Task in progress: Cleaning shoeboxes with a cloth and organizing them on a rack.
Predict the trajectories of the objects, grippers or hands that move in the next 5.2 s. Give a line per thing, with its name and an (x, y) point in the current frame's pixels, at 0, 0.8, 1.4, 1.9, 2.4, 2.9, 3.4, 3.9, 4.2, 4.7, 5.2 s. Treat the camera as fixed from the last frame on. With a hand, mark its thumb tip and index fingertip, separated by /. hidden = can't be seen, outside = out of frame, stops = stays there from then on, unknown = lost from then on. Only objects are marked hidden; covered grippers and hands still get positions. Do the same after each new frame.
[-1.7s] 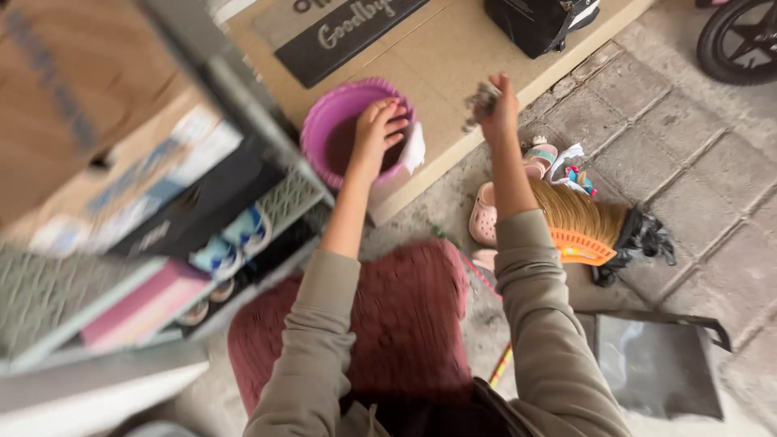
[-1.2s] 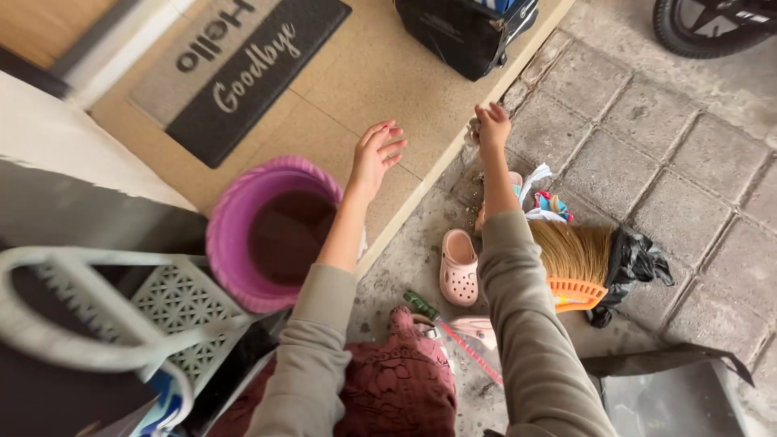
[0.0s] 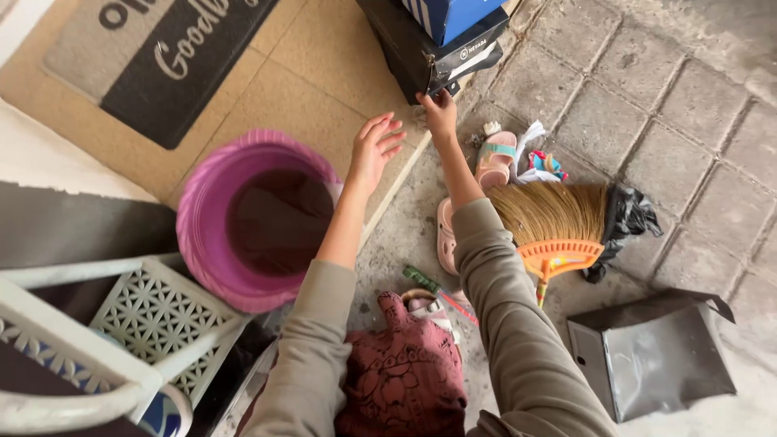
small gray cleaning cloth: (421, 114) hidden hidden hidden hidden hidden (487, 152) (460, 208) (491, 280) (352, 421) (319, 332)
blue Adidas shoebox with white stripes: (452, 12) (381, 93) (389, 105) (381, 90) (381, 66) (399, 96) (374, 183) (388, 318) outside outside outside
black Nevada shoebox: (443, 49) (412, 128) (415, 135) (420, 144) (425, 145) (424, 141) (403, 179) (357, 256) stops
dark gray soft-sided shoebox: (407, 67) (349, 145) (338, 146) hidden hidden hidden (311, 342) stops
left hand: (383, 122)/(391, 114) (407, 142)/(378, 131) (408, 152)/(381, 141) (366, 131)/(358, 125) (353, 124)/(351, 123) (366, 118)/(354, 123) (364, 145)/(347, 131) (369, 190)/(346, 152) (359, 310)/(307, 254) (354, 379)/(348, 342) outside/(316, 396)
right hand: (421, 94)/(425, 90) (399, 167)/(403, 159) (399, 185)/(416, 159) (393, 178)/(410, 161) (390, 177)/(396, 165) (394, 179)/(398, 166) (493, 144)/(483, 145) (462, 156)/(463, 158) (502, 261)/(498, 247) outside (337, 330)/(312, 324)

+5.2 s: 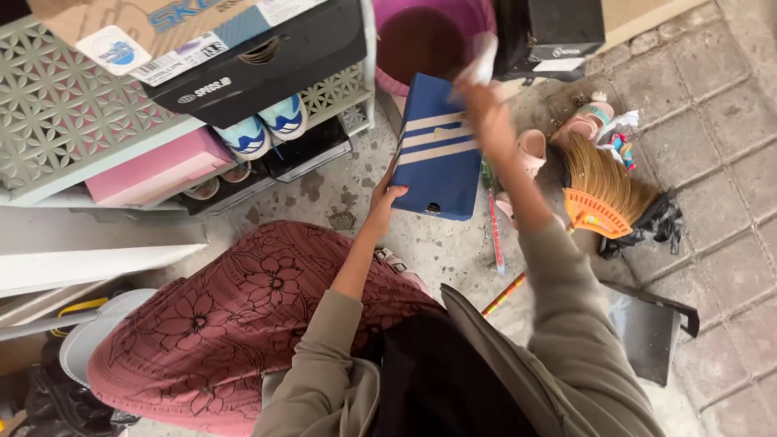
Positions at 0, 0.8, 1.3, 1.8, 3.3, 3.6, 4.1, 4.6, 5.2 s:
small gray cleaning cloth: (459, 96) (451, 165) (447, 205) hidden (395, 174) (397, 173) (394, 171) (385, 170) (385, 138)
blue Adidas shoebox with white stripes: (438, 146) (421, 149) (393, 142) (382, 135) (365, 106) (373, 110) (372, 112) (364, 112) (368, 96)
pink shoebox: (158, 170) (158, 170) (158, 170) (158, 170) (158, 170) (179, 154) stops
turquoise, blue and white sneaker: (284, 119) (284, 119) (284, 119) (284, 119) (284, 119) (284, 119) (284, 119) (300, 106) (304, 105)
left hand: (405, 187)/(398, 155) (387, 193)/(378, 160) (367, 193)/(358, 160) (358, 197)/(351, 171) (340, 149)/(322, 129) (205, 148)/(197, 186) (168, 154)/(151, 179) (292, 102)/(276, 77) (296, 99)/(277, 80)
right hand: (473, 104)/(462, 84) (438, 155)/(430, 125) (464, 177)/(440, 158) (420, 182)/(431, 153) (406, 137)/(408, 128) (409, 140)/(418, 123) (404, 142)/(420, 127) (396, 140)/(412, 132) (393, 105)/(413, 98)

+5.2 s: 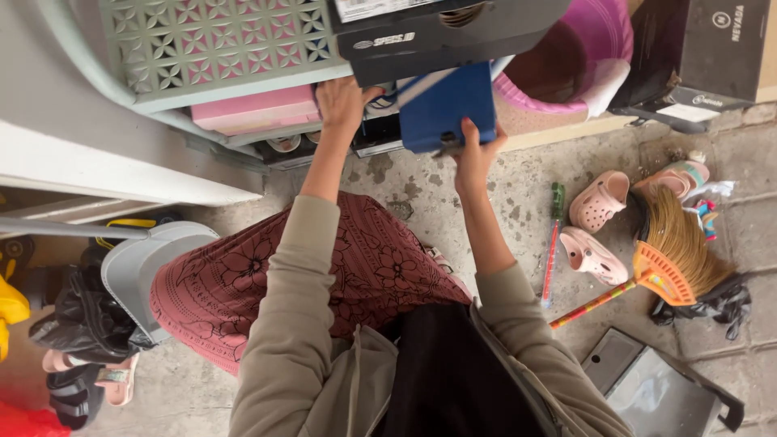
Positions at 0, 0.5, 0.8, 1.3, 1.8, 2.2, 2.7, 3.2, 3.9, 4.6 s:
small gray cleaning cloth: (450, 149) (452, 127) (454, 123) (457, 116) (452, 118) (447, 119) (443, 133) hidden hidden hidden
blue Adidas shoebox with white stripes: (447, 104) (450, 88) (444, 81) (450, 80) (447, 81) (440, 65) (433, 67) (435, 96) (446, 80) (440, 77)
turquoise, blue and white sneaker: hidden hidden hidden hidden hidden hidden (330, 87) (326, 100) (334, 110) (332, 100)
turquoise, blue and white sneaker: (382, 97) (385, 89) (387, 98) (387, 92) (386, 93) (381, 72) (370, 79) (375, 101) (391, 98) (386, 95)
left hand: (377, 90)/(365, 67) (382, 76)/(365, 56) (385, 94)/(363, 68) (386, 91)/(362, 68) (382, 92)/(364, 63) (388, 83)/(369, 53) (402, 119)/(388, 102) (377, 104)/(358, 64) (393, 98)/(371, 68) (383, 103)/(364, 65)
right hand: (469, 120)/(490, 118) (474, 88)/(483, 98) (469, 63)/(484, 82) (472, 69)/(485, 81) (471, 64)/(485, 78) (485, 70)/(478, 78) (467, 94)/(467, 95) (435, 94)/(488, 95) (416, 94)/(487, 59) (411, 87)/(474, 65)

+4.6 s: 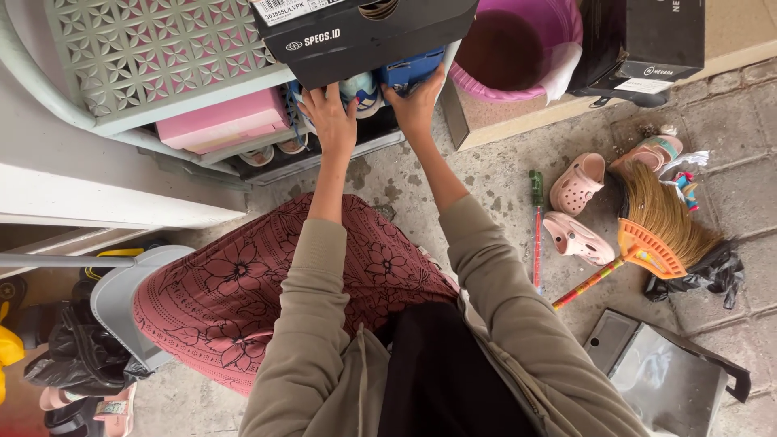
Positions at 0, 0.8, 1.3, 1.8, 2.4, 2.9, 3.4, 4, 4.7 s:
small gray cleaning cloth: hidden hidden hidden hidden (550, 127) (624, 104) (551, 188) (567, 206) (475, 87)
black Nevada shoebox: (663, 36) (663, 36) (663, 36) (663, 36) (663, 36) (686, 42) (646, 111) (522, 167) (459, 160)
turquoise, blue and white sneaker: (306, 103) (314, 104) (316, 101) (319, 107) (323, 113) stops
left hand: (357, 101)/(334, 66) (358, 105)/(335, 77) (358, 105)/(334, 73) (365, 94)/(338, 61) (516, 129)/(516, 112) (536, 157)/(538, 146) (565, 162)/(536, 143) (445, 174)/(434, 148) (404, 163)/(390, 145)
right hand: (383, 83)/(441, 56) (380, 86)/(441, 57) (386, 78)/(440, 49) (388, 71)/(443, 44) (582, 107)/(557, 108) (670, 66)/(640, 98) (580, 170)/(570, 165) (581, 193)/(607, 178) (473, 83)/(475, 80)

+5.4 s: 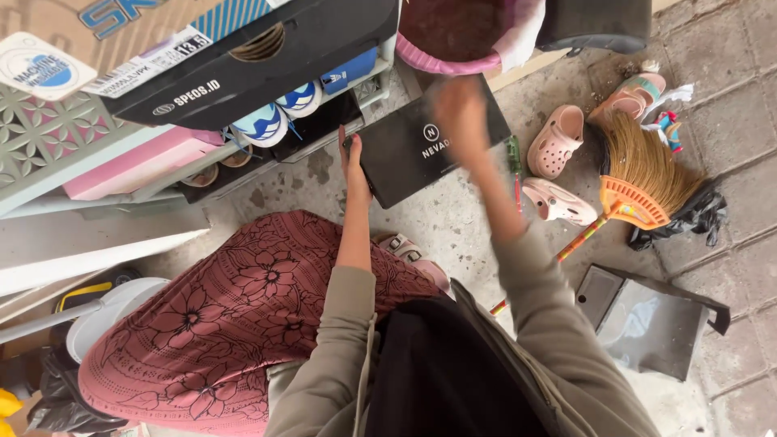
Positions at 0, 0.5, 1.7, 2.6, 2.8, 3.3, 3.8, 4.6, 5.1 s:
small gray cleaning cloth: hidden hidden (403, 156) (474, 153) (487, 133) (447, 119) (437, 122) (435, 119) (399, 135)
black Nevada shoebox: (429, 138) (431, 149) (435, 148) (436, 154) (437, 154) (435, 152) (436, 154) (436, 149) (437, 156)
left hand: (358, 137)/(342, 125) (358, 145)/(339, 130) (359, 145)/(345, 127) (364, 146)/(347, 124) (366, 148)/(349, 125) (369, 147)/(351, 128) (366, 145)/(351, 128) (372, 145)/(354, 124) (366, 150)/(352, 132)
right hand: (437, 89)/(444, 91) (461, 126)/(458, 94) (416, 161)/(410, 148) (484, 169)/(476, 144) (500, 141)/(504, 115) (449, 114)/(452, 112) (442, 116)/(444, 113) (433, 128)/(433, 124) (403, 151)/(400, 129)

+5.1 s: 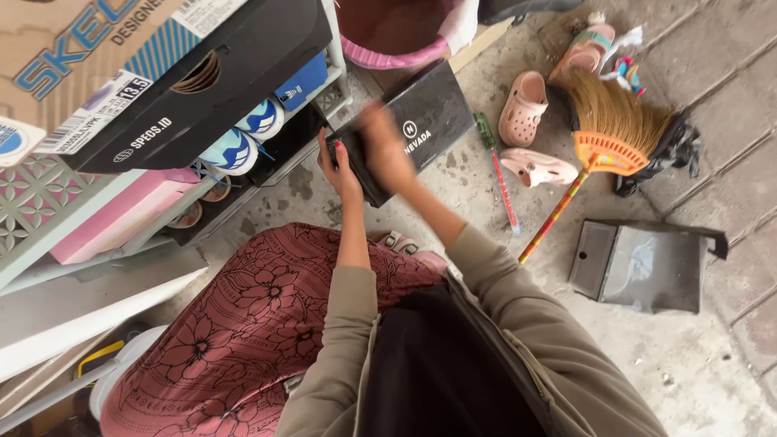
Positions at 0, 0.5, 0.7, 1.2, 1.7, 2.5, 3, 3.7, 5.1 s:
small gray cleaning cloth: (365, 119) (489, 133) (430, 183) (455, 194) (451, 203) (479, 98) (497, 32) (427, 184) hidden
black Nevada shoebox: (406, 131) (406, 136) (407, 128) (437, 138) (440, 154) (415, 169) (421, 165) (421, 165) hidden
dark gray soft-sided shoebox: (532, 8) (532, 8) (532, 8) (532, 8) (532, 8) (532, 8) outside (495, 82) (398, 139)
left hand: (338, 141)/(321, 128) (334, 143)/(319, 127) (331, 140)/(323, 133) (382, 162)/(362, 151) (383, 164)/(363, 154) (375, 170)/(352, 155) (388, 152)/(383, 139) (436, 144)/(427, 146) (352, 142)/(337, 161)
right hand: (373, 134)/(364, 113) (493, 134)/(490, 124) (461, 148)/(426, 152) (454, 162)/(438, 152) (453, 170)/(449, 177) (417, 194)/(421, 202) outside/(511, 12) (439, 153)/(430, 166) (367, 27)/(357, 13)

